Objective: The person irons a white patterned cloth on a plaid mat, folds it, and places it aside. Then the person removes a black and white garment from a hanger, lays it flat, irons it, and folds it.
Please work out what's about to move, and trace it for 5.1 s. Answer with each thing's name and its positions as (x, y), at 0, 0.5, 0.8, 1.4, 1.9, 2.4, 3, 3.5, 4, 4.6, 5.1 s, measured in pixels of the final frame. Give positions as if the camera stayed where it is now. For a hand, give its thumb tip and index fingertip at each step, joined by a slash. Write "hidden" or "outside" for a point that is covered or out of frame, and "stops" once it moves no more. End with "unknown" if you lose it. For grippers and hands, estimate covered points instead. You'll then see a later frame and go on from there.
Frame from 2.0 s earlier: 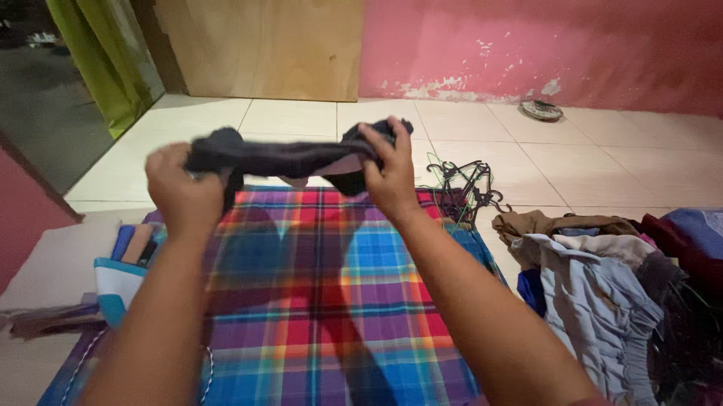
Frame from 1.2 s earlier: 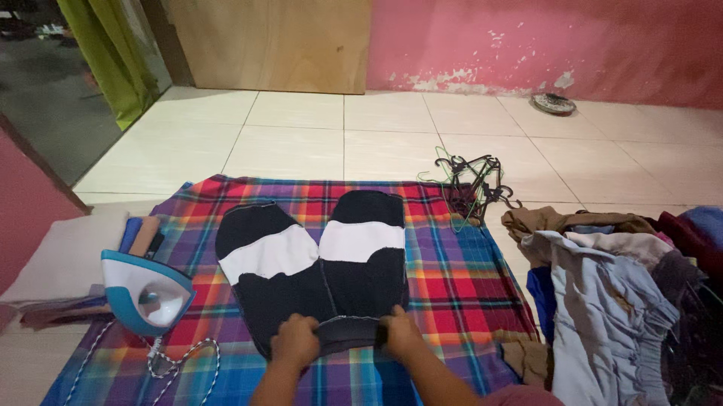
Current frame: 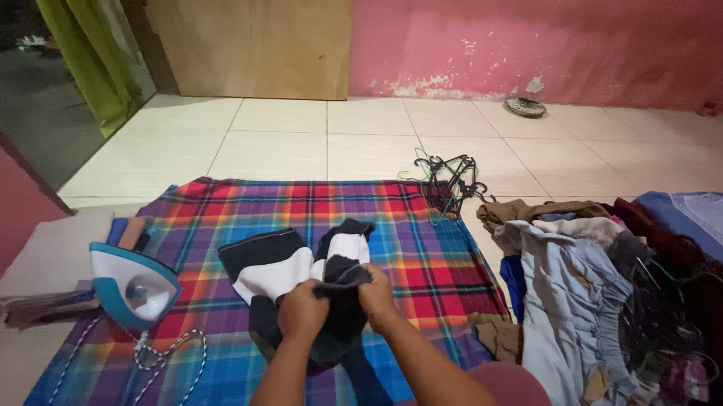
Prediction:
black and white shorts: (319, 284) (325, 303) (323, 312) (319, 319) (327, 324) (320, 325) (310, 319) (313, 319) (317, 318) stops
left hand: (325, 298)/(319, 281) (333, 296)/(323, 285) (307, 301)/(297, 281) (294, 302)/(287, 276) (330, 315)/(306, 260) (304, 294)/(284, 288) (298, 288)/(286, 283) (297, 293)/(263, 290) (300, 291)/(261, 277) (300, 301)/(293, 293) (295, 274)/(302, 284)
right hand: (357, 276)/(351, 273) (366, 284)/(362, 264) (340, 287)/(331, 279) (338, 304)/(330, 295) (350, 269)/(326, 286) (346, 272)/(361, 252) (336, 282)/(334, 280) (339, 288)/(321, 287) (345, 268)/(331, 267) (328, 281)/(318, 280) (339, 259)/(354, 253)

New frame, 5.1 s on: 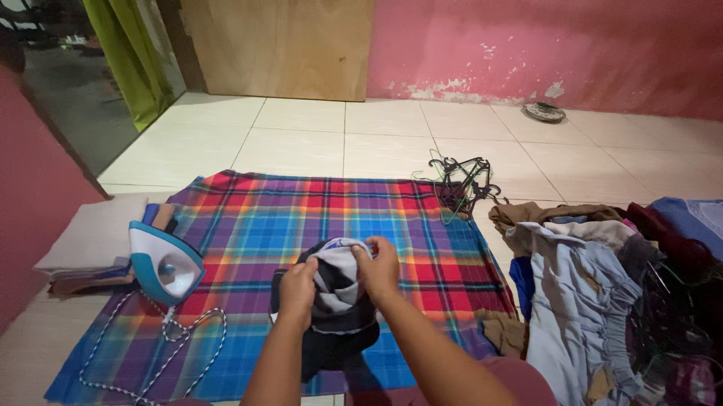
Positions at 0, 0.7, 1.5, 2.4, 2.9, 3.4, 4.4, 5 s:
black and white shorts: (333, 299) (326, 276) (334, 285) (336, 295) (334, 295) (329, 297) (342, 265) (331, 278)
left hand: (313, 259)/(318, 269) (312, 240)/(324, 244) (330, 283)/(311, 274) (323, 280)/(303, 242) (308, 272)/(307, 248) (305, 267)/(304, 236) (296, 311)/(284, 315) (281, 251)/(279, 245)
right hand: (355, 246)/(368, 241) (337, 261)/(343, 253) (363, 229)/(352, 229) (351, 232)/(336, 247) (368, 233)/(375, 229) (328, 269)/(327, 278) (421, 170)/(424, 164) (395, 244)/(398, 242)

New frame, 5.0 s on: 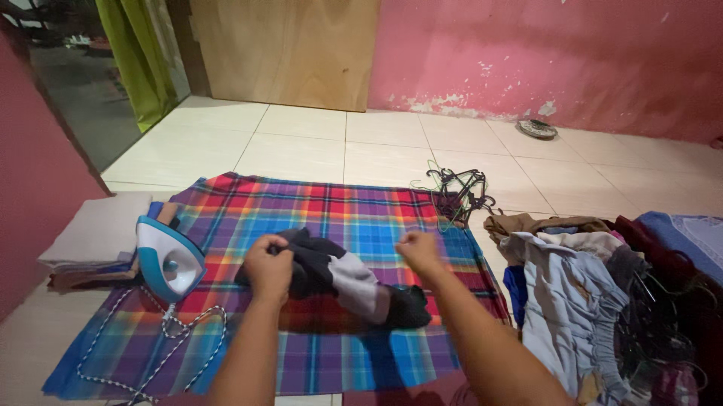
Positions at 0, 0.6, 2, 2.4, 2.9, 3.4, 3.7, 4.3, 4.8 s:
black and white shorts: (334, 280) (346, 275) (342, 294) (339, 294) (331, 300) (332, 300) (333, 292) (327, 306) (349, 289)
left hand: (286, 251)/(285, 245) (289, 264)/(292, 245) (315, 266)/(312, 266) (302, 255)/(308, 256) (295, 244)/(304, 255) (311, 245)/(319, 252) (295, 235)/(302, 252) (282, 237)/(276, 247) (305, 262)/(301, 262)
right hand: (397, 248)/(399, 246) (385, 231)/(383, 223) (375, 231)/(369, 229) (366, 234)/(378, 232) (326, 263)/(329, 270) (336, 256)/(339, 261) (354, 236)/(348, 240) (333, 245)/(330, 254) (401, 221)/(381, 221)

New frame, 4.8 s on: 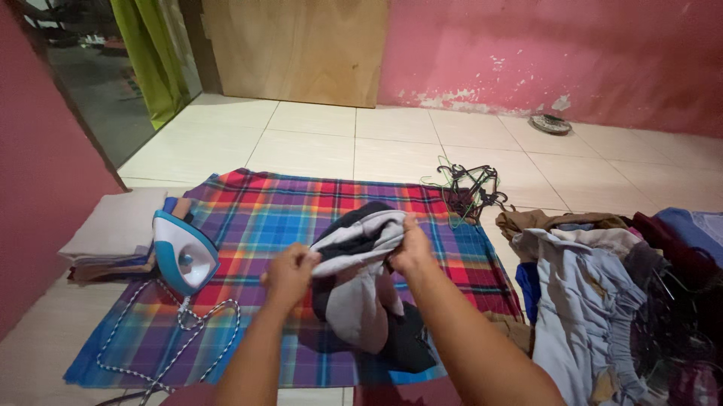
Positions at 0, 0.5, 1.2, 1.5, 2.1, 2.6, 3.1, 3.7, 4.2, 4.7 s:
black and white shorts: (359, 284) (354, 287) (336, 297) (332, 294) (332, 299) (337, 285) (335, 292) (336, 275) (332, 282) (334, 269)
left hand: (316, 257)/(312, 257) (329, 254)/(308, 231) (300, 230)/(306, 232) (302, 227)/(307, 229) (305, 228)/(316, 228) (298, 239)/(292, 255) (283, 231)/(279, 246) (306, 217)/(303, 207) (287, 301)/(284, 291) (308, 286)/(308, 283)
right hand: (412, 217)/(391, 217) (387, 214)/(363, 219) (342, 226)/(347, 228) (335, 250)/(335, 242) (336, 261)/(336, 259) (381, 200)/(370, 205) (389, 242)/(393, 239) (390, 202)/(415, 185) (352, 264)/(357, 249) (331, 290)/(331, 276)

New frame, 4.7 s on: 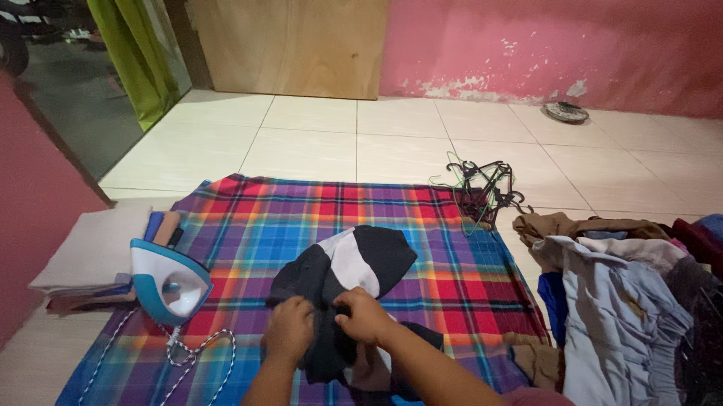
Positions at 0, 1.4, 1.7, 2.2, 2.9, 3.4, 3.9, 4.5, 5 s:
black and white shorts: (339, 293) (374, 248) (371, 239) (371, 251) (372, 224) (412, 243) (357, 255) (333, 225) (342, 250)
left hand: (310, 313)/(310, 309) (292, 226)/(291, 223) (310, 192)/(294, 205) (299, 218)/(300, 224) (281, 177)/(287, 165) (345, 208)/(337, 201) (265, 225)/(250, 223) (383, 286)/(379, 273) (260, 298)/(249, 293)
right hand: (336, 319)/(336, 302) (452, 195)/(458, 189) (454, 174)/(449, 156) (465, 179)/(475, 162) (470, 159)/(462, 146) (530, 147)/(526, 133) (402, 172)/(408, 160) (444, 176)/(449, 163) (412, 270)/(417, 266)

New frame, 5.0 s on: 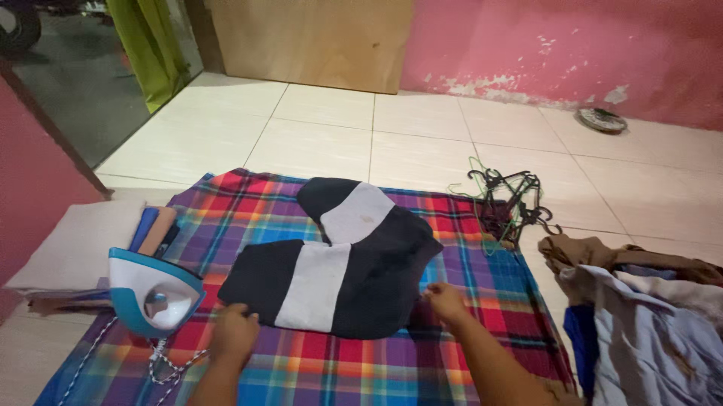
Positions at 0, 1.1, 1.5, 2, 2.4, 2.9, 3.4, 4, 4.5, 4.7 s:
blue and white iron: (154, 293) (154, 293) (154, 293) (154, 293) (152, 283) (247, 291) (266, 303) (262, 299) (266, 305) (247, 295)
left hand: (256, 314)/(244, 307) (241, 292)/(231, 288) (224, 312)/(222, 294) (173, 325)/(159, 331) (159, 297)/(121, 294) (257, 291)/(253, 261) (285, 298)/(263, 289) (282, 285)/(254, 283) (281, 299)/(256, 291) (266, 273)/(237, 278)
right hand: (424, 290)/(429, 285) (426, 301)/(435, 305) (438, 300)/(446, 308) (367, 307)/(380, 284) (303, 316)/(312, 292) (323, 339)/(332, 302) (340, 347)/(361, 300) stops

